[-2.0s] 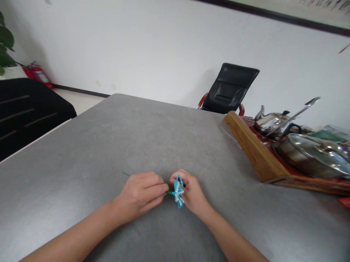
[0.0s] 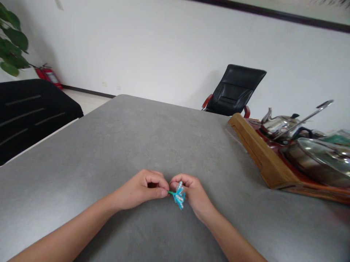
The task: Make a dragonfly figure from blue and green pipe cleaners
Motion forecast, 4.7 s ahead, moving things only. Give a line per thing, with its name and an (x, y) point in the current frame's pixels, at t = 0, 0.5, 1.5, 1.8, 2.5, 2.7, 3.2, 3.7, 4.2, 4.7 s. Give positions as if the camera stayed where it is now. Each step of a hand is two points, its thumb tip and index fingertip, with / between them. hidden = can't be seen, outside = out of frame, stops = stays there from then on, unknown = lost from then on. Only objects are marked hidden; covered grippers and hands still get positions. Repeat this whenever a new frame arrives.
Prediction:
blue and white pipe cleaner figure with green stem: (178, 196) (177, 203) (170, 168) (172, 171) (175, 204) (173, 202) (171, 179) (171, 172) (172, 172) (176, 202)
left hand: (169, 193)/(167, 198) (166, 196)/(168, 203) (162, 173)/(162, 176) (163, 174)/(161, 178) (165, 202)/(165, 206) (164, 198)/(164, 204) (162, 180)/(162, 185) (162, 175)/(160, 180) (164, 176)/(162, 181) (166, 199)/(165, 204)
right hand: (171, 184)/(172, 188) (173, 180)/(174, 186) (171, 189)/(170, 195) (171, 185)/(172, 191) (172, 180)/(173, 185) (174, 180)/(174, 185) (172, 190)/(170, 195) (171, 189)/(170, 195) (169, 184)/(172, 190) (171, 184)/(172, 187)

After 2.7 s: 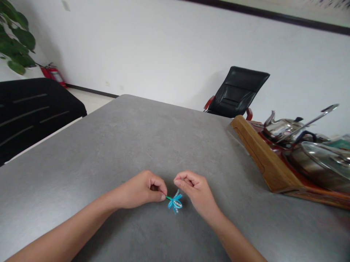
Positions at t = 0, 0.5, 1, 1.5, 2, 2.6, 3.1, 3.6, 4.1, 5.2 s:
blue and white pipe cleaner figure with green stem: (175, 202) (173, 179) (173, 172) (174, 173) (178, 203) (173, 194) (173, 170) (172, 167) (177, 188) (173, 173)
left hand: (165, 198)/(165, 204) (163, 180)/(164, 185) (164, 175)/(162, 180) (166, 176)/(164, 181) (168, 199)/(167, 204) (164, 190)/(164, 197) (165, 174)/(166, 176) (164, 170)/(164, 172) (168, 188)/(165, 193) (165, 176)/(166, 178)
right hand: (176, 180)/(175, 185) (174, 190)/(171, 195) (173, 189)/(172, 196) (171, 185)/(174, 190) (172, 184)/(174, 188) (177, 188)/(175, 194) (173, 188)/(172, 195) (171, 185)/(174, 191) (173, 184)/(175, 189) (171, 191)/(173, 200)

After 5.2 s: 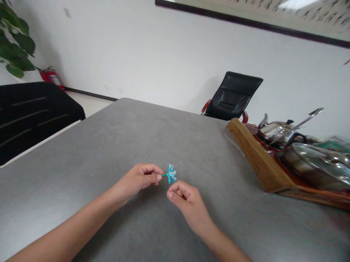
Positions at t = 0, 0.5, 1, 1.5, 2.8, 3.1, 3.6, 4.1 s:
blue and white pipe cleaner figure with green stem: (171, 174) (171, 174) (175, 198) (173, 209) (173, 181) (174, 201) (173, 202) (171, 175)
left hand: (163, 177)/(164, 179) (163, 176)/(164, 178) (165, 197)/(163, 201) (163, 205)/(163, 209) (165, 182)/(164, 186) (166, 200)/(166, 204) (164, 200)/(166, 205) (164, 179)/(166, 181)
right hand: (168, 192)/(171, 200) (168, 189)/(170, 192) (172, 190)/(172, 192) (173, 186)/(174, 194) (169, 186)/(170, 193) (171, 184)/(171, 190) (175, 186)/(173, 194) (171, 191)/(169, 200)

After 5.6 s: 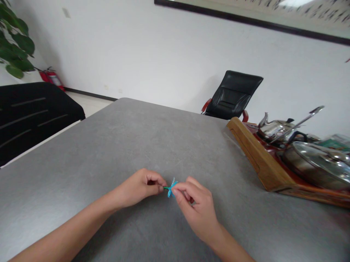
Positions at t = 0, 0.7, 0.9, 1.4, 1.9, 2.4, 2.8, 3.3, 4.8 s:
blue and white pipe cleaner figure with green stem: (172, 188) (169, 169) (168, 168) (157, 155) (163, 161) (166, 165) (174, 192) (170, 193) (162, 161)
left hand: (165, 190)/(167, 195) (161, 173)/(165, 174) (163, 170)/(164, 175) (154, 158)/(154, 162) (158, 163)/(161, 167) (161, 167)/(159, 171) (167, 191)/(161, 195) (161, 188)/(160, 194) (157, 164)/(158, 168)
right hand: (175, 190)/(172, 196) (170, 189)/(167, 198) (168, 190)/(165, 199) (186, 183)/(184, 190) (162, 182)/(160, 170) (166, 179)/(166, 183) (171, 179)/(172, 182) (169, 181)/(168, 188) (179, 182)/(172, 164)

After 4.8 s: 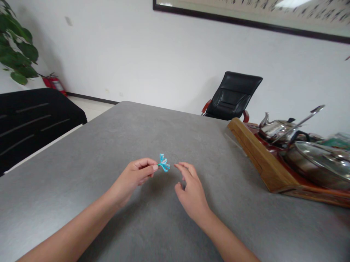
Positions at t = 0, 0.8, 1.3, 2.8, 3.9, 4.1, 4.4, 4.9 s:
blue and white pipe cleaner figure with green stem: (164, 164) (168, 170) (175, 204) (171, 170) (171, 174) (171, 173) (170, 173) (172, 181)
left hand: (159, 166)/(160, 170) (164, 172)/(160, 177) (166, 201)/(161, 208) (160, 178)/(169, 174) (168, 178)/(167, 183) (168, 177)/(169, 180) (167, 176)/(168, 181) (168, 179)/(170, 184)
right hand: (180, 184)/(173, 166) (170, 181)/(175, 184) (171, 186)/(174, 187) (168, 179)/(167, 181) (168, 180)/(168, 182) (168, 179)/(167, 180) (168, 180)/(167, 181) (167, 184)/(170, 187)

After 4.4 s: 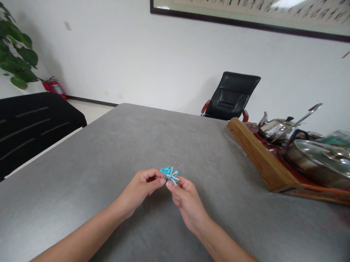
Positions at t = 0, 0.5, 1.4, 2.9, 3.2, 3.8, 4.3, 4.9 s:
blue and white pipe cleaner figure with green stem: (170, 175) (172, 182) (165, 174) (161, 166) (161, 164) (155, 159) (165, 169) (165, 171)
left hand: (167, 178)/(168, 183) (168, 180)/(170, 186) (167, 182)/(166, 183) (161, 172)/(161, 176) (160, 169)/(162, 172) (156, 164)/(154, 173) (166, 174)/(164, 182) (164, 173)/(165, 177)
right hand: (168, 182)/(167, 183) (167, 186)/(170, 189) (167, 190)/(170, 194) (174, 183)/(177, 188) (176, 181)/(179, 186) (191, 170)/(191, 174) (162, 181)/(163, 179) (168, 182)/(174, 186)

